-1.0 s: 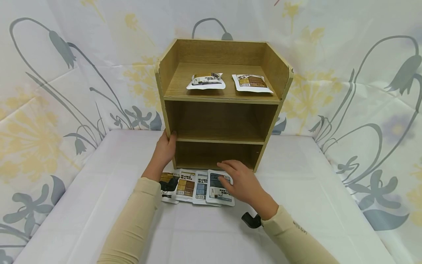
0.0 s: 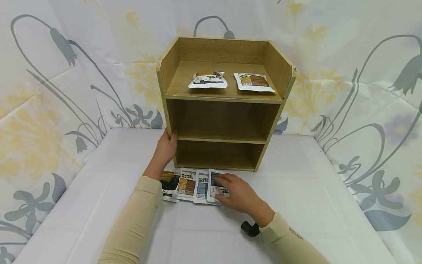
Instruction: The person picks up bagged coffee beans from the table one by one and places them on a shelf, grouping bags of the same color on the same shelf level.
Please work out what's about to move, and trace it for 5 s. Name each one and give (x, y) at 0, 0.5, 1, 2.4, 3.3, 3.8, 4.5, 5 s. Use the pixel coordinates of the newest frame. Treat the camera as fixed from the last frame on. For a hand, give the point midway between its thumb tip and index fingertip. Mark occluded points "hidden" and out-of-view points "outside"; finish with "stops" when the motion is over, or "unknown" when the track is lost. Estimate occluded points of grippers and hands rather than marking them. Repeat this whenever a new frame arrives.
blue and white coffee bag: (221, 186) (221, 187) (221, 187) (222, 181) (229, 173) (234, 162) (239, 145) (244, 135)
right hand: (217, 187) (216, 193) (216, 194) (228, 183) (238, 169) (243, 158) (251, 140) (257, 131)

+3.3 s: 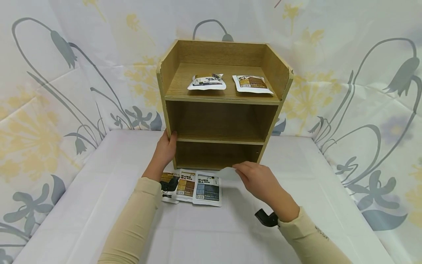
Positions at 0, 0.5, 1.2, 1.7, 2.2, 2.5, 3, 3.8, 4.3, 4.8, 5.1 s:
blue and white coffee bag: (228, 173) (233, 163) (238, 145) (242, 135) (245, 133) (246, 133) (245, 135) (243, 137) (243, 134) (242, 131) (243, 129)
right hand: (236, 170) (242, 158) (250, 141) (256, 132) (258, 129) (257, 129) (254, 134) (245, 143) (242, 143) (241, 139) (242, 137)

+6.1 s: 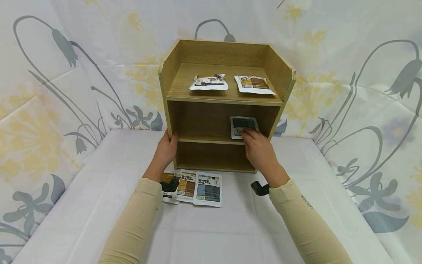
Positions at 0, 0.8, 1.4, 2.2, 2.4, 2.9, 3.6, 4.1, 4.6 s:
right hand: (243, 136) (243, 141) (238, 148) (226, 161) (222, 164) (212, 174) (205, 188) (203, 194) (203, 195)

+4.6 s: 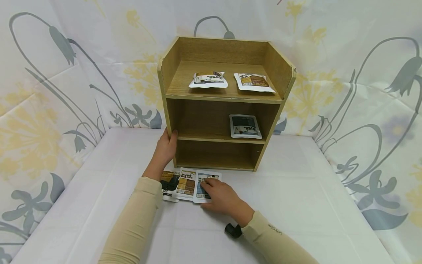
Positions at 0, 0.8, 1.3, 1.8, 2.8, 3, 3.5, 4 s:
blue and white coffee bag: (208, 187) (209, 183) (208, 179) (209, 175) (209, 165) (209, 161) (208, 150) (209, 139)
right hand: (203, 194) (208, 188) (210, 182) (214, 175) (215, 160) (214, 156) (216, 144) (217, 134)

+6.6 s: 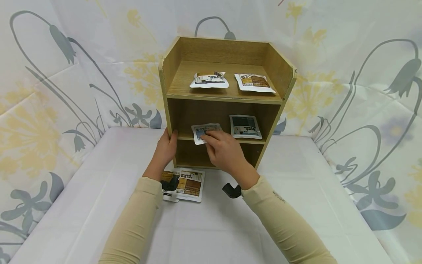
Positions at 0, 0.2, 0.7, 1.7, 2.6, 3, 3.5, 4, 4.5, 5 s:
blue and white coffee bag: (207, 133) (207, 132) (207, 129) (205, 125) stops
right hand: (205, 140) (204, 139) (203, 138) (200, 133) (199, 132) (201, 134) (202, 142) (200, 151) (197, 162) (194, 170)

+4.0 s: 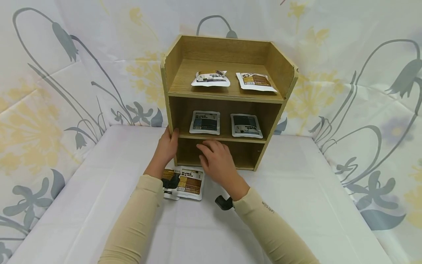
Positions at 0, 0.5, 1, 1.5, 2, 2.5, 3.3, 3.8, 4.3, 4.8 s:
right hand: (201, 150) (198, 160) (194, 168) (191, 175) (187, 181) (183, 187) (187, 189) (190, 188) (192, 185) (194, 180)

